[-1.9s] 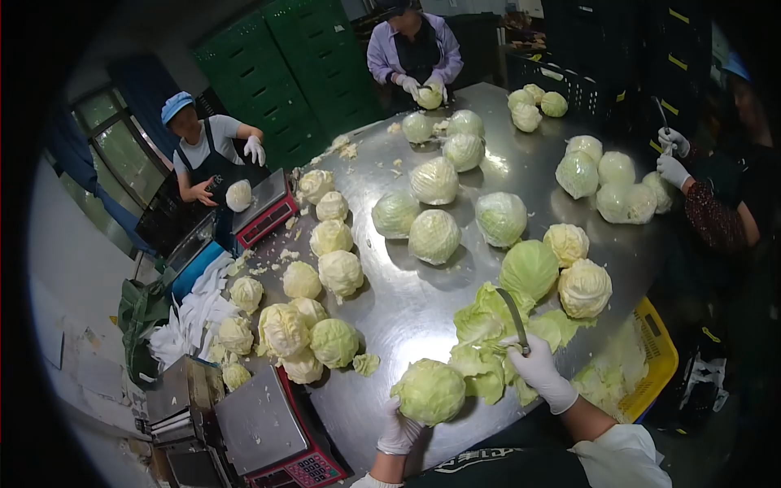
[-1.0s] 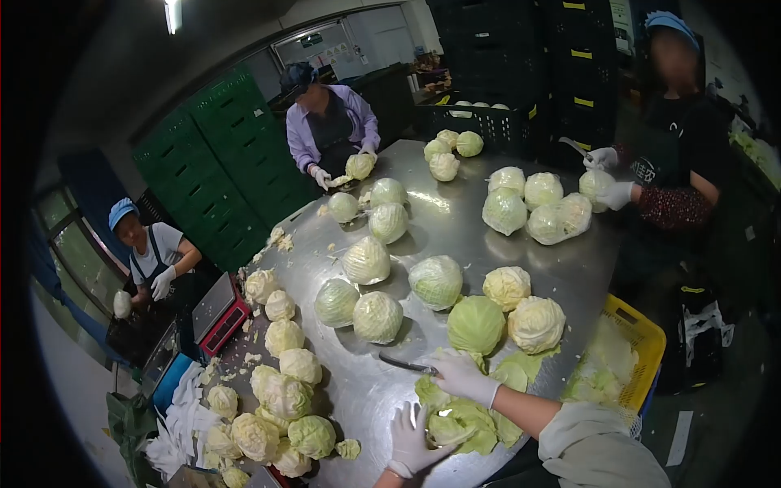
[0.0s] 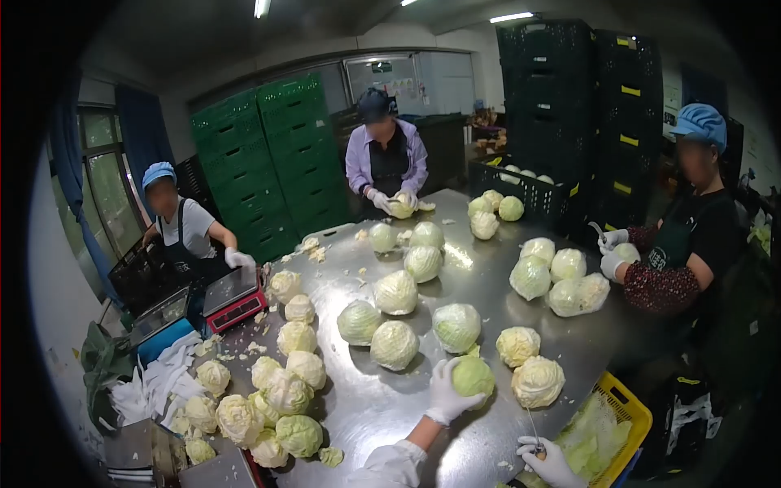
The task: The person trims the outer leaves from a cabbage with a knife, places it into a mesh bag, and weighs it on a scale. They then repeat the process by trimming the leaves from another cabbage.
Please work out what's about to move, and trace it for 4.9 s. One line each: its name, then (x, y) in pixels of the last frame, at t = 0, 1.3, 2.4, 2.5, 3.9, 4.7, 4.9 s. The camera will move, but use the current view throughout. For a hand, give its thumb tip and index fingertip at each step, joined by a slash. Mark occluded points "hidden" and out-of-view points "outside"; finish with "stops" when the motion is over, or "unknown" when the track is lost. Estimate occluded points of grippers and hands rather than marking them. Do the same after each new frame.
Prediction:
curved knife: (536, 439) (431, 467) (424, 462) (429, 470) (416, 462) (471, 424) (412, 459)
green leafy cabbage: (471, 379) (407, 482) (411, 484) (409, 485) (414, 486) outside outside
pile of loose green cabbage leaves: hidden hidden hidden hidden hidden (437, 413) (388, 430)
left hand: (484, 394)/(461, 360) (411, 483)/(384, 464) outside/(382, 467) (405, 485)/(383, 467) outside/(394, 474) outside outside/(321, 480)
right hand: (523, 456)/(523, 440) (442, 484)/(449, 479) (444, 477)/(440, 467) (444, 480)/(441, 463) (440, 476)/(437, 454) (472, 426)/(479, 406) (423, 478)/(426, 451)

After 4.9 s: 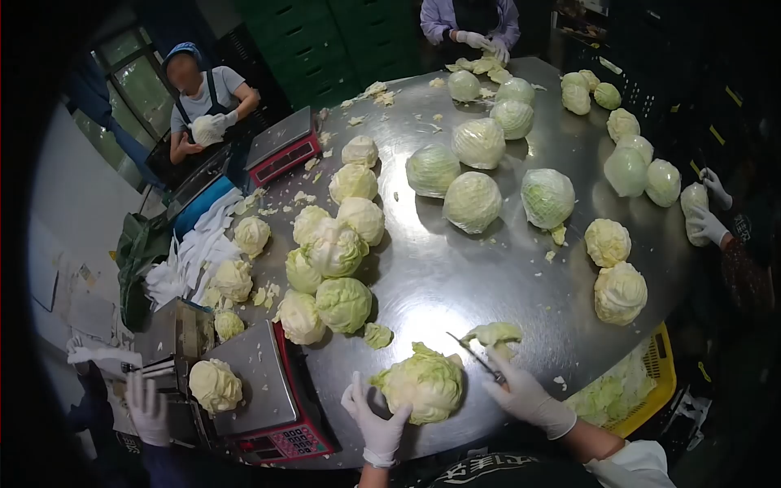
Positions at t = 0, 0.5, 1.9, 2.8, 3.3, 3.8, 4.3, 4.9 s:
curved knife: (476, 357) (477, 323) (529, 303) (497, 363) (487, 373) (467, 352) (473, 332) (442, 349)
green leafy cabbage: (423, 386) (448, 380) (442, 408) (452, 401) (443, 398) (462, 399) (462, 410) (450, 416)
left hand: (403, 400)/(360, 374) (458, 413)/(432, 380) (451, 440)/(418, 405) (466, 431)/(425, 404) (459, 421)/(410, 377) (479, 422)/(438, 381) (475, 437)/(446, 389) (451, 446)/(433, 401)
right hand: (484, 386)/(494, 349) (480, 353)/(473, 345) (532, 314)/(529, 307) (497, 380)/(496, 365) (487, 389)/(488, 350) (490, 377)/(484, 363) (481, 358)/(486, 342) (460, 369)/(466, 357)

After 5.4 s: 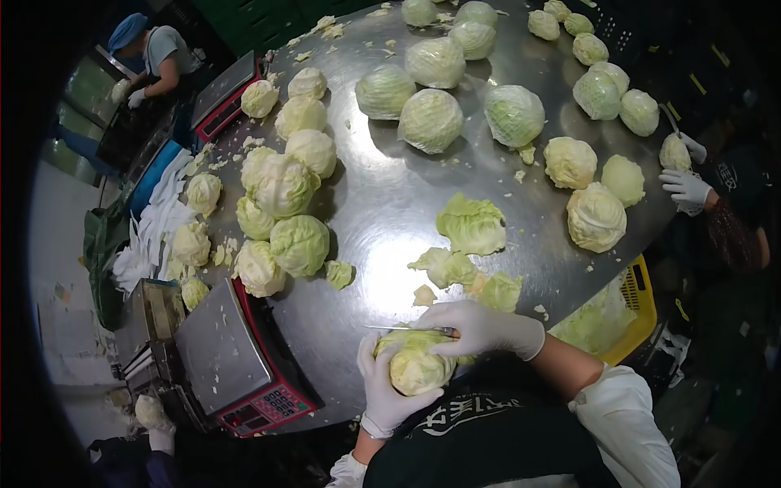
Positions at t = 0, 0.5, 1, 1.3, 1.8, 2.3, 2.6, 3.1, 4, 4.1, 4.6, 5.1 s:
curved knife: (412, 328) (449, 270) (412, 292) (414, 311) (508, 269) (521, 265) (467, 290) (527, 260) (461, 282) (460, 282) (463, 240) (494, 207)
green leafy cabbage: (416, 361) (421, 366) (428, 363) (422, 362) (385, 358) (416, 348) (410, 342) (409, 339) (444, 278) (447, 276) (452, 256) (450, 284)
left hand: (444, 390)/(397, 344) (441, 401)/(412, 361) (446, 395)/(430, 354) (439, 395)/(417, 350) (369, 383)/(358, 339) (380, 359)/(400, 329) (440, 373)/(430, 341) (386, 346)/(429, 329) (458, 293)/(410, 262) (461, 291)/(415, 259) (466, 255)/(424, 234) (451, 308)/(414, 268)
right hand: (437, 355)/(420, 329) (464, 299)/(466, 285) (432, 309)/(437, 306) (433, 345)/(433, 326) (505, 284)/(510, 279) (519, 286)/(521, 276) (471, 333)/(476, 279) (515, 297)/(517, 281) (484, 308)/(489, 264) (484, 308)/(489, 263) (487, 269)/(494, 226) (510, 221)/(503, 227)

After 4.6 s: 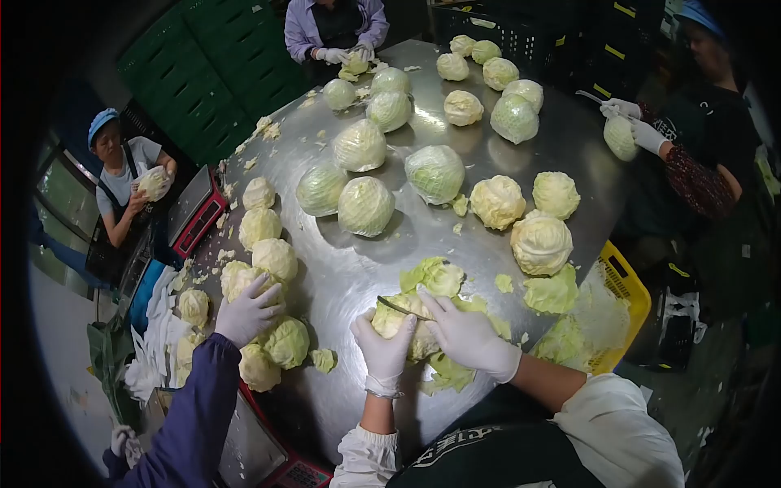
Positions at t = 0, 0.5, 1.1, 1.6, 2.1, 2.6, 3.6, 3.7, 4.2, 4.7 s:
curved knife: (405, 310) (438, 267) (394, 339) (397, 332) (412, 284) (437, 256) (437, 307) (406, 318) (417, 338) (426, 356)
green leafy cabbage: (404, 325) (409, 348) (392, 345) (391, 344) (398, 338) (396, 357) (404, 380) (406, 379) (272, 363) (212, 345)
pile of loose green cabbage leaves: (456, 305) (456, 305) (456, 305) (456, 305) (456, 305) (456, 305) (456, 305) (456, 305) (428, 352) (446, 314)
left hand: (414, 320)/(377, 312) (416, 368)/(376, 342) (396, 356)/(363, 337) (392, 355)/(361, 335) (396, 351)/(367, 331) (409, 370)/(372, 344) (426, 392)/(374, 369) (428, 390)/(360, 361) (257, 374)/(250, 355) (200, 333)/(195, 361)
right hand: (433, 328)/(429, 290) (455, 275)/(453, 281) (423, 346)/(411, 315) (424, 342)/(413, 310) (429, 310)/(424, 310) (438, 285)/(445, 275) (446, 325)/(443, 286) (424, 352)/(417, 307) (435, 338)/(434, 304) (458, 365)/(456, 352)

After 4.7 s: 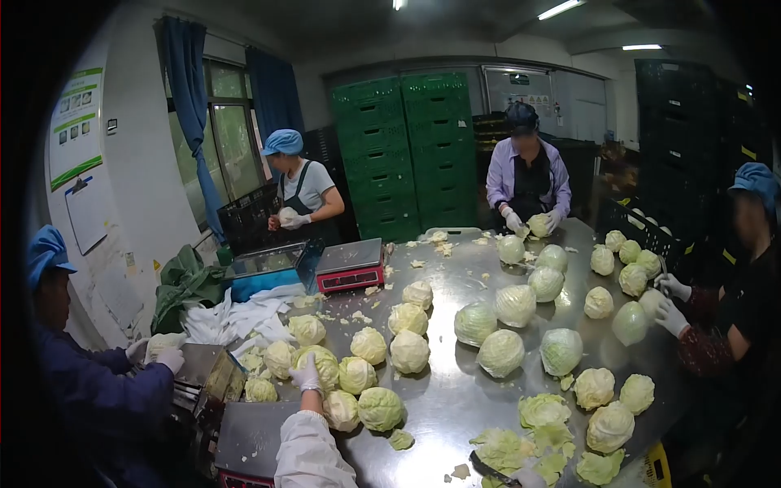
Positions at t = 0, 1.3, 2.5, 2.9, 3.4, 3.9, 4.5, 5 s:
curved knife: (491, 471) (657, 461) (549, 472) (517, 480) (524, 482) outside (504, 466) (487, 467)
pale yellow cabbage: (610, 427) (610, 427) (500, 486) (472, 483) (481, 484) (475, 482) (484, 480) outside
pile of loose green cabbage leaves: (522, 449) outside stops
left hand: (315, 353)/(289, 365) outside (519, 483)/(517, 458) outside/(463, 450) outside/(474, 461) (479, 484)/(467, 462) (491, 480)/(477, 459) outside/(436, 471)
right hand: (508, 487)/(513, 477) (640, 477)/(645, 467) (535, 481)/(523, 477) outside/(497, 487) outside outside outside outside/(488, 481)

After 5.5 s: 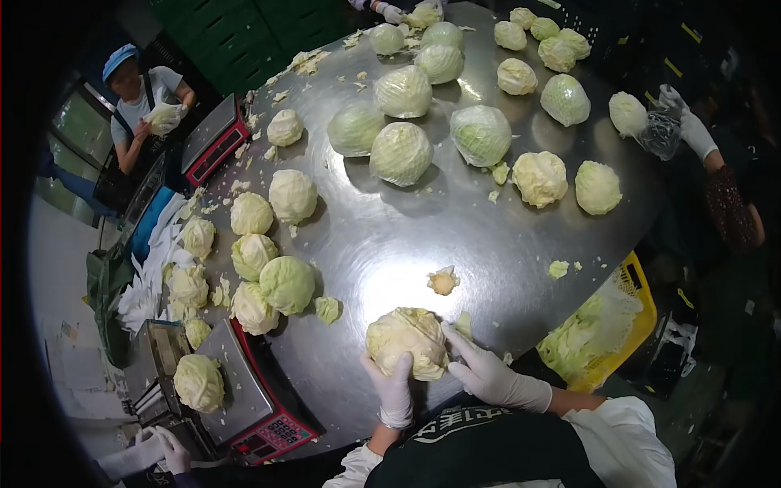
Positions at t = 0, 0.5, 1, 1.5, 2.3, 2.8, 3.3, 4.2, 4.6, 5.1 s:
curved knife: (449, 342) (448, 326) (451, 327) (459, 327) (415, 353) (434, 288) (453, 333) (465, 291) (469, 276) (412, 353)
pale yellow cabbage: (408, 344) (427, 353) (440, 350) (386, 363) (410, 358) (424, 368) (408, 373) (419, 351) (386, 389) (412, 375)
loose pale cabbage leaves: hidden hidden hidden (448, 347) (475, 292) stops
large pale yellow cabbage leaf: hidden hidden hidden hidden hidden (438, 319) (436, 335) (452, 331) (458, 330) (478, 301)
left hand: (410, 354)/(380, 338) (435, 373)/(402, 337) (460, 368)/(415, 339) (375, 386)/(354, 360) (429, 376)/(380, 346) (443, 391)/(404, 358) (401, 396)/(381, 350) (442, 371)/(400, 353) (397, 413)/(361, 389) (437, 395)/(404, 366)
right hand: (451, 364)/(447, 325) (465, 351)/(462, 323) (474, 344)/(469, 320) (471, 348)/(473, 349) (451, 369)/(438, 332) (455, 310)/(450, 299) (455, 338)/(455, 298) (440, 332)/(433, 316) (480, 303)/(483, 279) (439, 380)/(427, 351)

